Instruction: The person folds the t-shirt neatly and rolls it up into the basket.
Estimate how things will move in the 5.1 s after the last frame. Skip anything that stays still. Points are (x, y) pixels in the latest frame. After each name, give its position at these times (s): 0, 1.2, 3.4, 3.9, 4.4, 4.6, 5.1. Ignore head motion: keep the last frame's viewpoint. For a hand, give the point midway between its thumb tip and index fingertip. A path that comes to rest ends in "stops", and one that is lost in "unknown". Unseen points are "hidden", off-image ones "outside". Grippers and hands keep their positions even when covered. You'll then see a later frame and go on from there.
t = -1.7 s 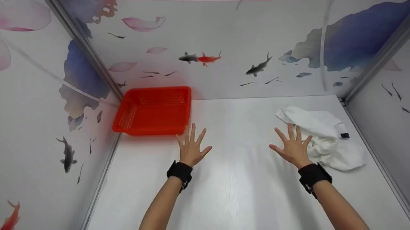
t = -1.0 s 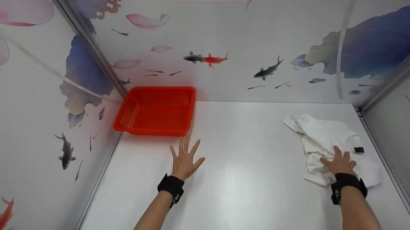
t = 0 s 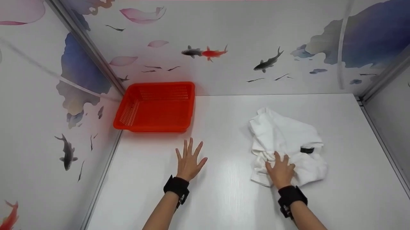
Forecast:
white t-shirt: (285, 147) (253, 157) (261, 164) (263, 162) (261, 147) stops
left hand: (207, 151) (231, 159) (193, 144) (204, 134) (211, 110) (217, 118) (218, 139)
right hand: (274, 158) (291, 146) unknown

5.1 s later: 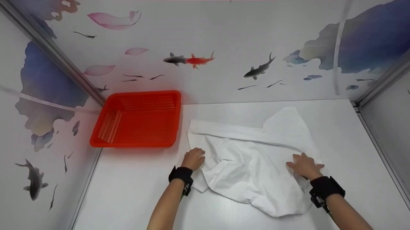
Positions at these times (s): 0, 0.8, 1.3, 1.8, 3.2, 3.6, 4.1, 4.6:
left hand: (208, 154) (201, 149) (207, 151) (204, 152) (182, 193) (179, 190) (180, 202) (178, 202)
right hand: (294, 158) (291, 146) (277, 137) (285, 138) (324, 191) (327, 191) (327, 216) (331, 212)

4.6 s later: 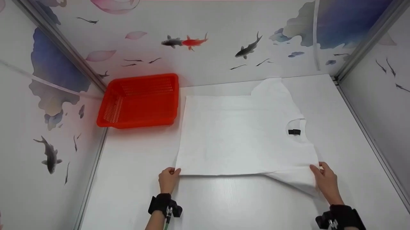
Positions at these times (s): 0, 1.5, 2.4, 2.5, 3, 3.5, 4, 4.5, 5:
left hand: (182, 170) (185, 180) (184, 147) (185, 145) (186, 144) (189, 142) (240, 152) (279, 166) (282, 164)
right hand: (314, 165) (318, 181) (315, 148) (314, 146) (307, 141) (308, 142) (307, 160) (304, 170) (305, 167)

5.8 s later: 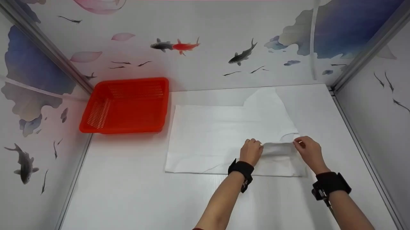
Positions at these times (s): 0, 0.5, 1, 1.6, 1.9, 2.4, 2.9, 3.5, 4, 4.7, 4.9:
white t-shirt: (236, 137) (234, 137) (235, 138) (235, 138) (234, 139) (235, 146) (236, 147) stops
left hand: (264, 146) (258, 135) unknown
right hand: (296, 143) (288, 131) (286, 141) (299, 164) (299, 166) (302, 168) (294, 137) (287, 116) (284, 111) (285, 112) (288, 113)

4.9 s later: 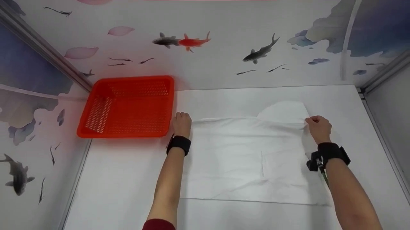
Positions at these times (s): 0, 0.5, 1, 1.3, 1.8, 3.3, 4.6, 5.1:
white t-shirt: (251, 158) (250, 167) (247, 168) (248, 168) (245, 168) (245, 169) (246, 168) (239, 159)
left hand: (188, 121) (183, 137) (182, 151) (187, 151) (249, 139) (270, 175) (201, 163) (200, 174)
right hand: (310, 120) (320, 137) (316, 156) (317, 155) (311, 138) (313, 186) (263, 186) (266, 166)

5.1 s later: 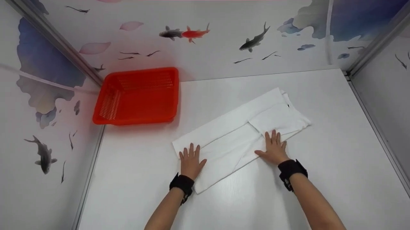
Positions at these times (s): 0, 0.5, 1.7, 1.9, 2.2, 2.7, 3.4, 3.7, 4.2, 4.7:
white t-shirt: (240, 137) (244, 141) (244, 142) (247, 144) (249, 142) stops
left hand: (205, 153) (215, 165) (230, 167) (235, 169) (237, 168) (238, 167) (234, 196) (230, 200) (229, 196) (231, 188)
right hand: (264, 143) (270, 135) (259, 137) (262, 136) (264, 133) (266, 138) (280, 187) (285, 197) (288, 198) (288, 194)

